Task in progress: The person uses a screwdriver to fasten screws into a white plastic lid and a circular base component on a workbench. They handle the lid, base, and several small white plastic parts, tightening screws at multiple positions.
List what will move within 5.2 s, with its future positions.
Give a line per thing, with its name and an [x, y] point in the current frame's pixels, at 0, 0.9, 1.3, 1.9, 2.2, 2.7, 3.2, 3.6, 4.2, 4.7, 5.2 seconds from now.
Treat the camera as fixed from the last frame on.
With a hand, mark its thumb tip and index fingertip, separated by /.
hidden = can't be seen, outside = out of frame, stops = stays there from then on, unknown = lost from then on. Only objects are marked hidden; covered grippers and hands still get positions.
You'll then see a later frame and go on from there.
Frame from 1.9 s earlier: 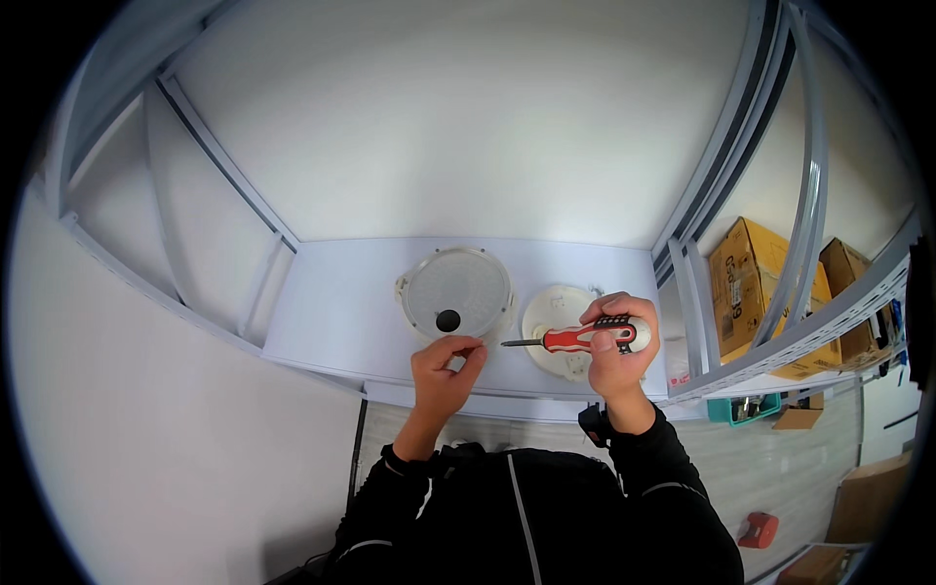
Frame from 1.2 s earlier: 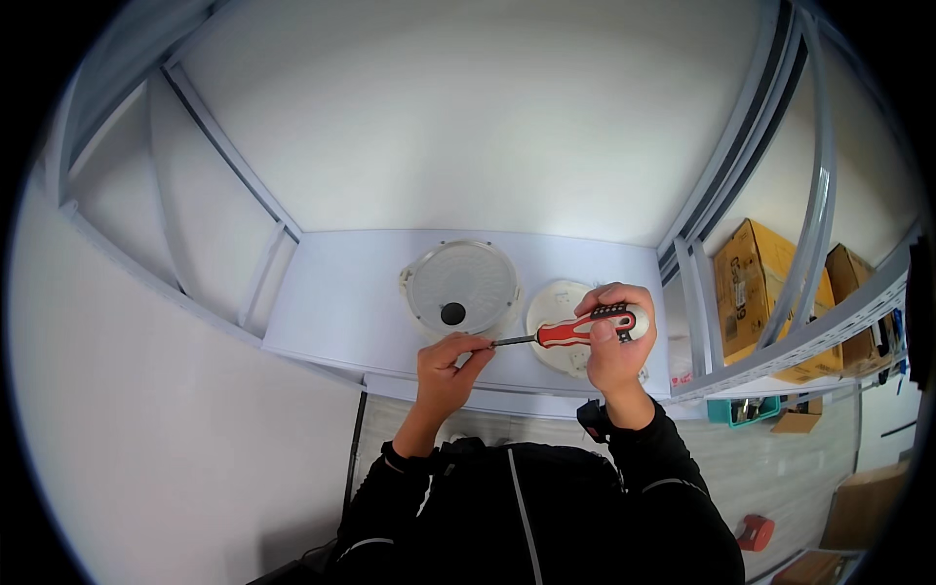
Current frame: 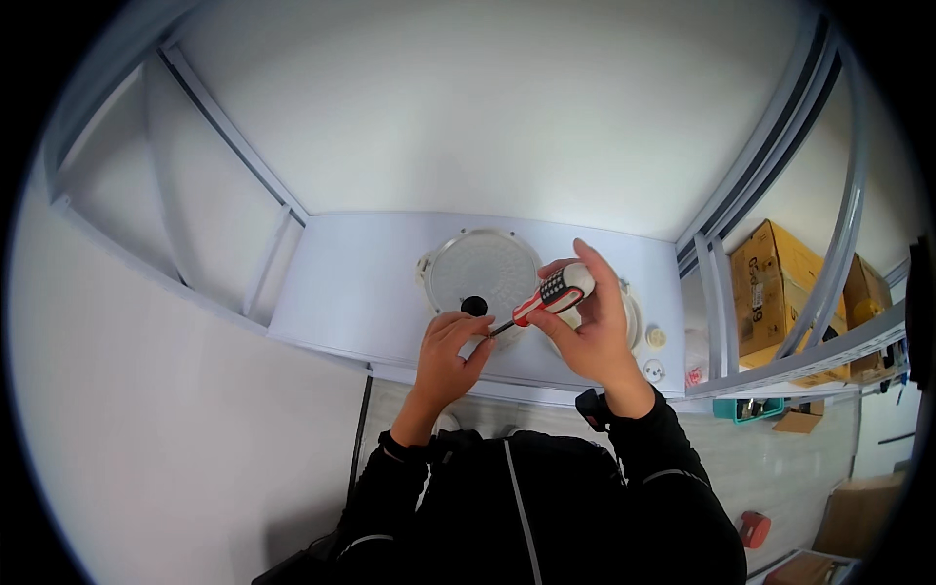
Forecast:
red and white screwdriver: [547, 300] [514, 301] [496, 296] [493, 292] [487, 299] [492, 302] [489, 301] [498, 301] [510, 307] [502, 308] [503, 312]
left hand: [488, 341]/[489, 322] [495, 336]/[493, 312] [496, 337]/[492, 312] [495, 337]/[492, 312] [495, 339]/[491, 312] [495, 337]/[492, 317] [491, 339]/[490, 320] [480, 341]/[489, 327] [480, 337]/[489, 327] [480, 334]/[483, 320] [468, 333]/[476, 318]
right hand: [528, 321]/[566, 241] [492, 329]/[511, 257] [472, 322]/[488, 251] [487, 317]/[490, 251] [476, 323]/[477, 266] [484, 321]/[487, 266] [488, 323]/[486, 267] [491, 325]/[495, 271] [484, 321]/[502, 261] [488, 331]/[489, 274] [501, 326]/[496, 274]

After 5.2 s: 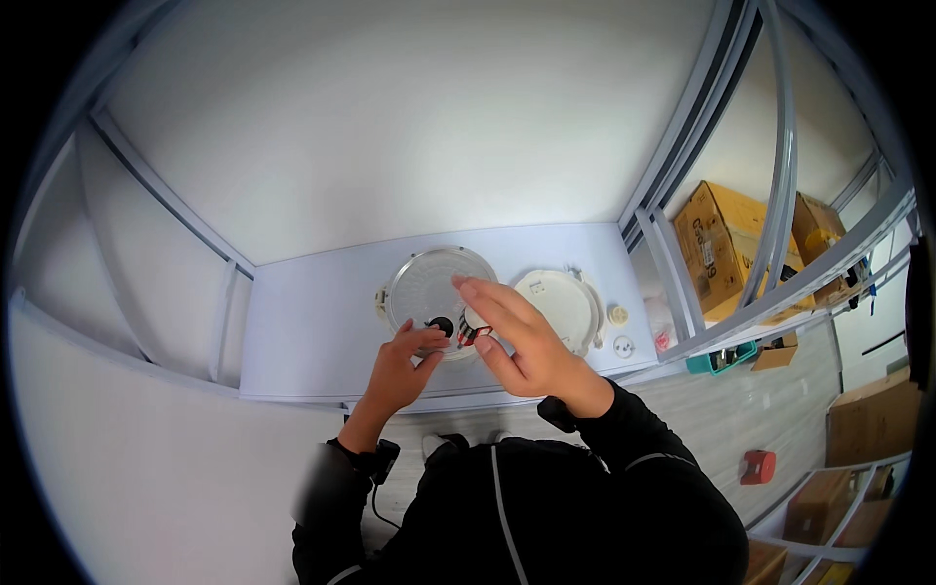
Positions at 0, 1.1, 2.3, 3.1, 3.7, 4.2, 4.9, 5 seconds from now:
red and white screwdriver: [471, 329] [475, 324] [490, 322] [458, 363] [447, 356] stops
left hand: [437, 354]/[441, 338] [437, 351]/[434, 338] [441, 328]/[440, 323] [413, 346]/[419, 337] [392, 345]/[394, 335] [396, 347]/[398, 330] [425, 351]/[423, 336] [428, 355]/[425, 341]
right hand: [471, 343]/[457, 295] [454, 349]/[459, 292] [473, 328]/[512, 269] [451, 368]/[529, 343] [438, 358]/[522, 334] [433, 354]/[510, 338] [426, 355]/[477, 331] [424, 358]/[475, 329]

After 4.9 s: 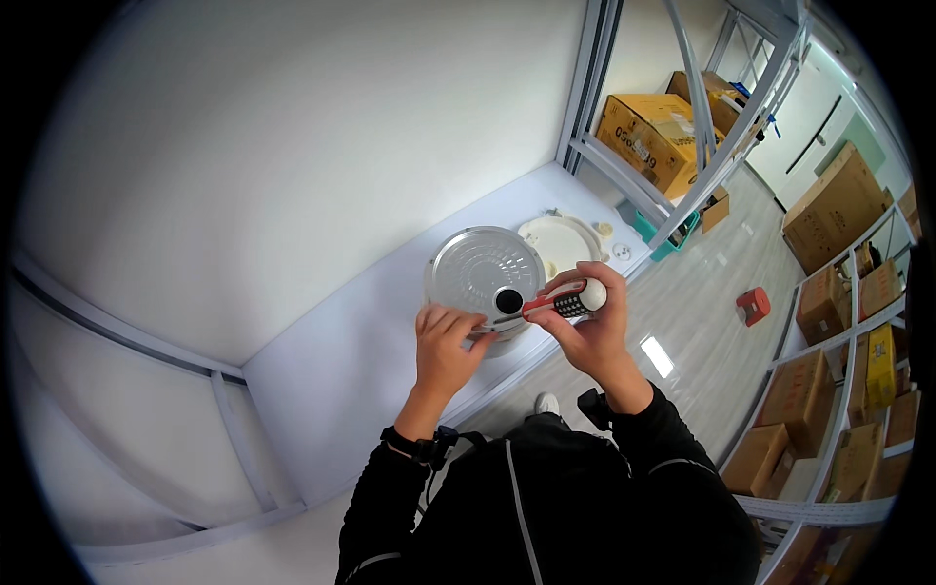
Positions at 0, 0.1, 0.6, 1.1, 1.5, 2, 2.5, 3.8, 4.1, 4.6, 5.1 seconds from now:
red and white screwdriver: [556, 304] [554, 305] [547, 309] [524, 307] [505, 298] [500, 291] [508, 293] [502, 288] [499, 291] [497, 298] [505, 296]
right hand: [528, 319]/[574, 265] [527, 324]/[569, 266] [520, 329]/[553, 267] [489, 328]/[519, 264] [487, 326]/[494, 251] [486, 316]/[489, 248] [482, 324]/[502, 238] [482, 308]/[484, 250] [483, 314]/[479, 254] [489, 314]/[476, 263] [492, 313]/[483, 262]

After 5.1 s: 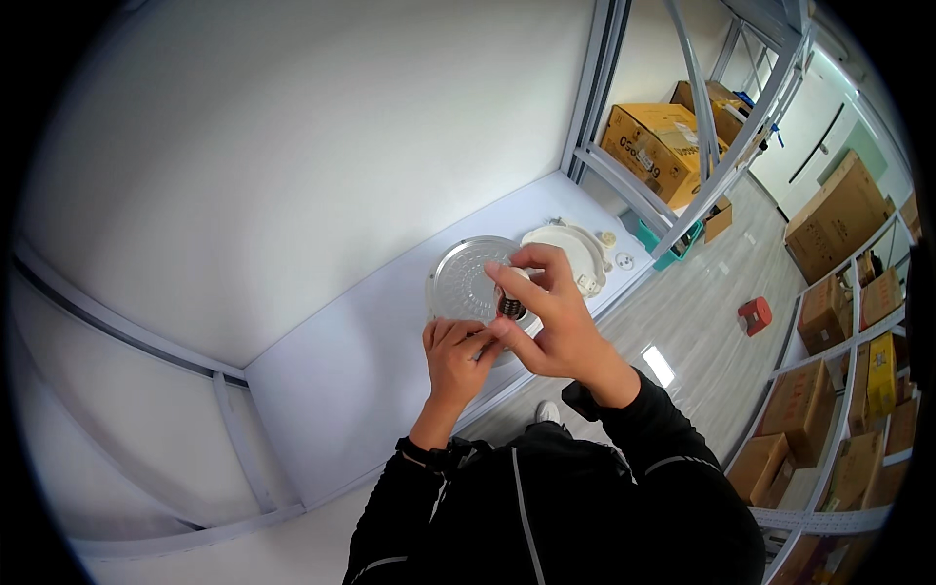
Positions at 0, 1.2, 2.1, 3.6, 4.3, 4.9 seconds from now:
red and white screwdriver: [510, 303] [513, 301] [614, 287] [654, 294] [620, 296] [616, 300]
round white base with metal plate: [483, 287] [483, 286] [493, 290] [438, 310] stops
white plastic lid with handle: [563, 259] [563, 259] [563, 259] [563, 259] [558, 265] [550, 278]
left hand: [501, 341]/[493, 337] [500, 343]/[494, 337] [493, 343]/[492, 341] [516, 324]/[490, 319] [578, 320]/[575, 313] [581, 324]/[573, 309]
right hand: [497, 319]/[489, 269] [492, 319]/[506, 253] [593, 292]/[632, 244] [626, 273]/[619, 249] [590, 276]/[590, 247] [580, 283]/[585, 279]

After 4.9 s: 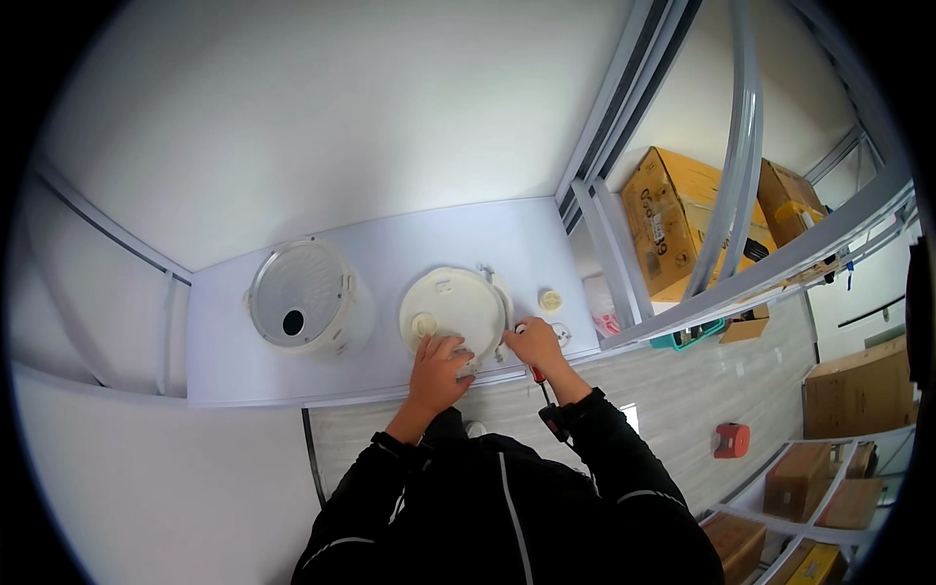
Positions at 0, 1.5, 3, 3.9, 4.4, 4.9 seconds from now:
red and white screwdriver: [537, 370] [518, 344] [527, 344] [509, 342] [501, 365] [536, 374]
left hand: [470, 377]/[469, 359] [433, 369]/[433, 348] [455, 371]/[457, 340] [478, 380]/[465, 346] [462, 376]/[451, 352] [453, 369]/[469, 343]
right hand: [504, 333]/[518, 330] [510, 344]/[522, 342] [498, 330]/[520, 289] [479, 333]/[494, 304] [463, 374]/[476, 339] [505, 360]/[513, 335]

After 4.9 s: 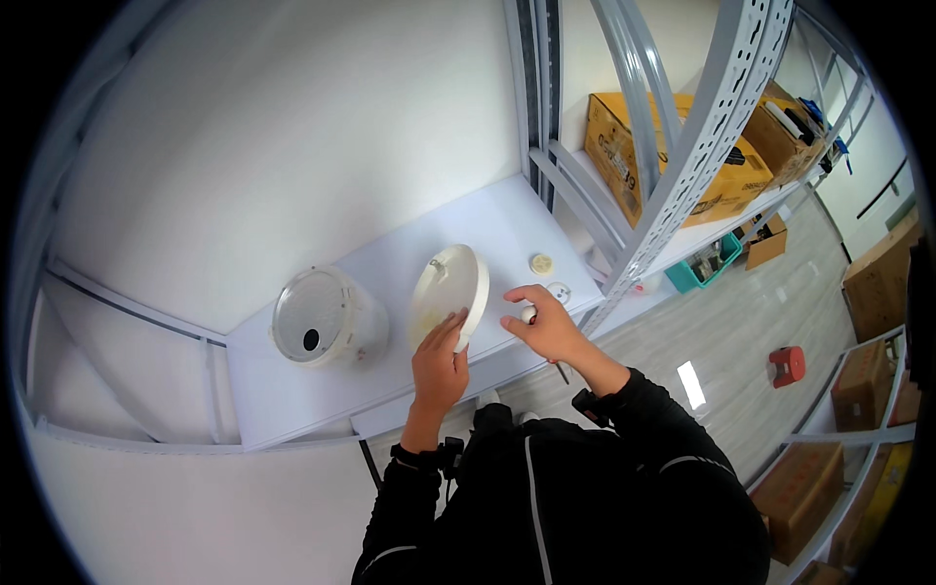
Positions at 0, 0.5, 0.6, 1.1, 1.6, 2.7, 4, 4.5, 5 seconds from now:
red and white screwdriver: [538, 331] [598, 351] [600, 351] [597, 337] [592, 334] [575, 314] [555, 319] [558, 298] [522, 309]
white plastic lid with handle: [448, 301] [475, 306] stops
left hand: [459, 345]/[466, 316] [495, 350]/[505, 336] [496, 352]/[505, 335] [501, 350]/[493, 331] [507, 349]/[505, 336] [502, 349]/[503, 342] [454, 365]/[454, 359] [466, 353]/[467, 344] [483, 321]/[481, 305]
right hand: [504, 324]/[508, 301] [562, 318]/[567, 306] [568, 316]/[573, 305] [571, 301]/[579, 288] [570, 295]/[574, 294] [561, 301]/[563, 300] [551, 299]/[552, 297] [552, 290]/[552, 287] [503, 304]/[502, 302]

